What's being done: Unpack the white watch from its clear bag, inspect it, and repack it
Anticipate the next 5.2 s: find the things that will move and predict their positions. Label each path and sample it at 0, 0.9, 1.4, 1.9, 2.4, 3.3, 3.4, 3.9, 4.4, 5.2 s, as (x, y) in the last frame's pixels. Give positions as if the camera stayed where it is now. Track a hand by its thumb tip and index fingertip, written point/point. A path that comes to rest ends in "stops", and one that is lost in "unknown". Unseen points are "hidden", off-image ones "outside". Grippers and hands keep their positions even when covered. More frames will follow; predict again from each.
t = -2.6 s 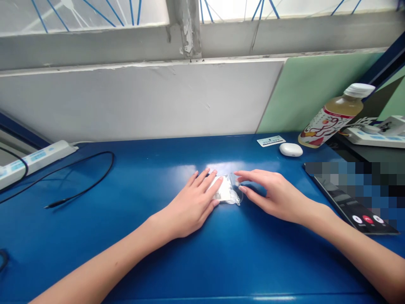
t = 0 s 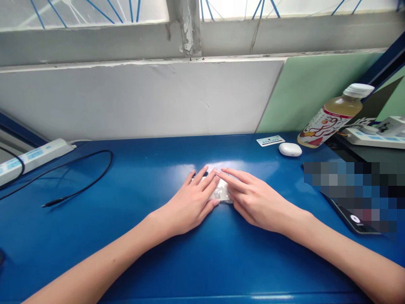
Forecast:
white wristwatch: hidden hidden (236, 192) (239, 176) (235, 182) (234, 187) (235, 187) (236, 189) (232, 187) (232, 187)
clear plastic bag with card and tag: (220, 189) (224, 193) (233, 196) (232, 188) (234, 193) (236, 199) (237, 200) (236, 199) (233, 196) (233, 196)
left hand: (219, 201)/(224, 178) (219, 204)/(226, 181) (222, 216)/(237, 186) (215, 180)/(220, 178) (219, 185)/(222, 189) (211, 192)/(217, 195) (212, 194)/(219, 195) (225, 224)/(227, 173) (224, 223)/(224, 174) (226, 221)/(223, 174)
right hand: (231, 199)/(228, 198) (241, 183)/(228, 177) (253, 187)/(243, 188) (251, 163)/(246, 171) (246, 169)/(241, 175) (241, 173)/(237, 173) (243, 174)/(238, 173) (250, 222)/(239, 172) (245, 218)/(238, 170) (246, 219)/(237, 170)

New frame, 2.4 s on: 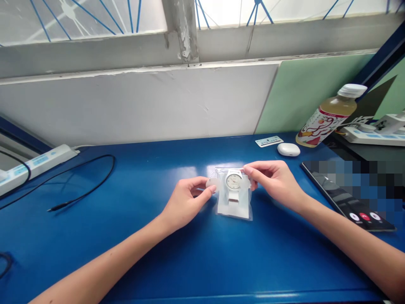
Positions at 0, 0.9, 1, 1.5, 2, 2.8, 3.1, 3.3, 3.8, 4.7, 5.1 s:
white wristwatch: (234, 183) (234, 188) (234, 188) (235, 190) (232, 188) (231, 188) (231, 188) (231, 187) (233, 184) (236, 192) (236, 192)
left hand: (218, 187)/(221, 190) (211, 194)/(217, 196) (212, 196)/(219, 197) (225, 225)/(226, 175) (225, 223)/(224, 176) (226, 222)/(223, 176) (225, 222)/(224, 176) (222, 217)/(223, 175) (219, 202)/(218, 173) (219, 211)/(218, 181) (221, 210)/(218, 178)
right hand: (244, 170)/(240, 176) (241, 175)/(237, 175) (242, 176)/(237, 175) (250, 223)/(238, 173) (245, 218)/(238, 171) (246, 219)/(236, 171) unknown

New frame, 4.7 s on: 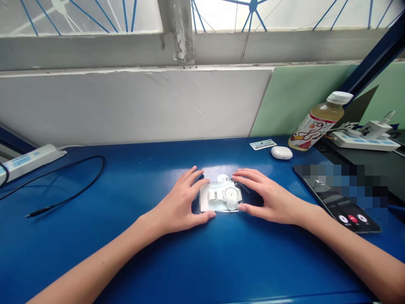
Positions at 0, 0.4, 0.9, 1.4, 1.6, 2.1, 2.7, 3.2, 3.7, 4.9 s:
left hand: (212, 214)/(211, 183) (214, 213)/(211, 181) (214, 215)/(210, 180) (213, 214)/(209, 180) (214, 216)/(208, 181) (211, 207)/(210, 181) (211, 208)/(214, 173) (214, 217)/(213, 183) (213, 218)/(212, 183) (218, 214)/(215, 185)
right hand: (241, 208)/(229, 179) (241, 207)/(231, 178) (242, 210)/(231, 179) (241, 210)/(233, 177) (241, 208)/(233, 175) (246, 197)/(230, 189) (245, 186)/(238, 176) (243, 199)/(237, 180) (244, 209)/(234, 182) (241, 195)/(226, 185)

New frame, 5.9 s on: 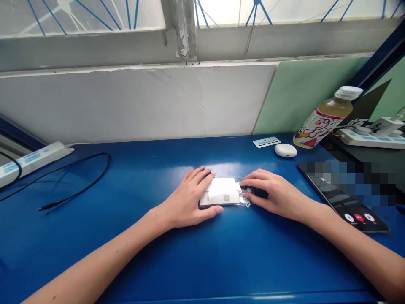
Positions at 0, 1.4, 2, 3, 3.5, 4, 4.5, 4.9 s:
white wristwatch: hidden (247, 190) (251, 175) (264, 173) (228, 147) (223, 154) (224, 152) (227, 155)
clear plastic bag with card and tag: (222, 193) (222, 191) (217, 186) (207, 182) stops
left hand: (220, 209)/(217, 176) (218, 207)/(218, 179) (219, 199)/(216, 179) (225, 197)/(229, 170) (234, 174)/(246, 189) (231, 178)/(247, 195) (231, 175)/(243, 188) (234, 179)/(244, 188)
right hand: (246, 193)/(239, 187) (242, 200)/(236, 187) (264, 179)/(251, 170) (244, 178)/(251, 176) (219, 134)/(211, 148) (223, 141)/(201, 148) (228, 142)/(204, 144) (224, 139)/(218, 148)

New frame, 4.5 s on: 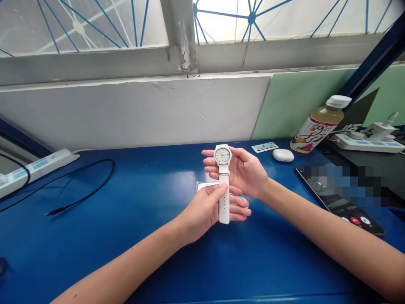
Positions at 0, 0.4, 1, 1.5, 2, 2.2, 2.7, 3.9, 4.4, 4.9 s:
white wristwatch: (223, 159) (226, 161) (228, 160) (233, 150) (229, 157) (223, 162) (224, 169) (227, 171) (227, 171) (223, 167)
left hand: (230, 181)/(242, 193) (233, 184)/(242, 193) (238, 191)/(247, 199) (253, 215)/(251, 192) (228, 178)/(229, 174) (234, 187)/(232, 194) (235, 186)/(242, 194) (236, 188)/(245, 199) (235, 187)/(243, 197) (214, 183)/(220, 172)
right hand: (226, 149)/(204, 151) (222, 147)/(217, 155) (217, 160)/(206, 150) (238, 137)/(219, 138) (219, 146)/(221, 158) (213, 153)/(211, 162) (214, 150)/(208, 161) (230, 135)/(201, 156) (231, 136)/(203, 157) (231, 163)/(218, 157)

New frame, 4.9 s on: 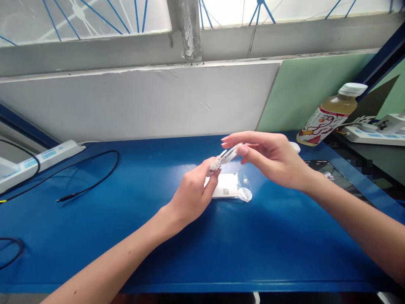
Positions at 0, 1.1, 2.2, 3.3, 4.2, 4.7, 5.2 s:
white wristwatch: (228, 155) (254, 180) (243, 183) hidden hidden hidden hidden
clear plastic bag with card and tag: (224, 187) (228, 184) (231, 186) (234, 185) (232, 185) stops
left hand: (218, 172)/(224, 162) (231, 194)/(234, 174) (232, 194)/(232, 178) (233, 192)/(233, 178) (231, 194)/(232, 177) stops
right hand: (237, 149)/(223, 145) (266, 189)/(256, 184) (254, 188)/(242, 183) (243, 213)/(235, 175) (245, 195)/(237, 183) (246, 194)/(234, 182) (245, 198)/(231, 184)

